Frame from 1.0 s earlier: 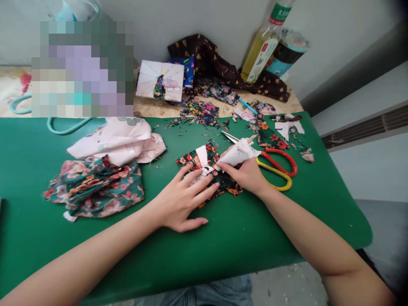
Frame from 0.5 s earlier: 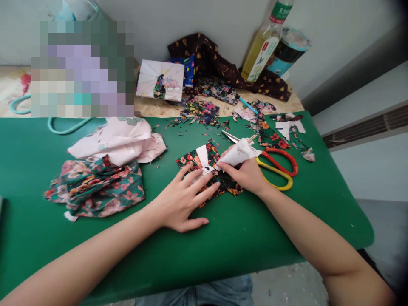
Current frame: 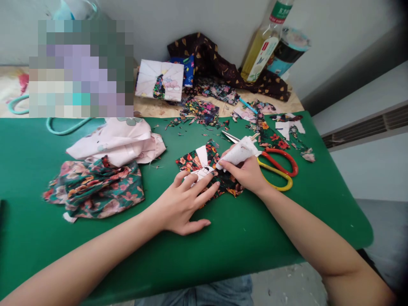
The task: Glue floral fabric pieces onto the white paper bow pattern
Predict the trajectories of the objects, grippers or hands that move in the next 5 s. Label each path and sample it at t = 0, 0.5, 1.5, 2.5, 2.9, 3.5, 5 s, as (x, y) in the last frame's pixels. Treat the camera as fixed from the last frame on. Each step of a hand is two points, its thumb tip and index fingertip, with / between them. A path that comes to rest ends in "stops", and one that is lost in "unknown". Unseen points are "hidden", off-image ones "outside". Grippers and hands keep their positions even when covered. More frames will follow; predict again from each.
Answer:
left hand: (209, 221)/(217, 185) (208, 218)/(215, 188) (207, 215)/(217, 187) stops

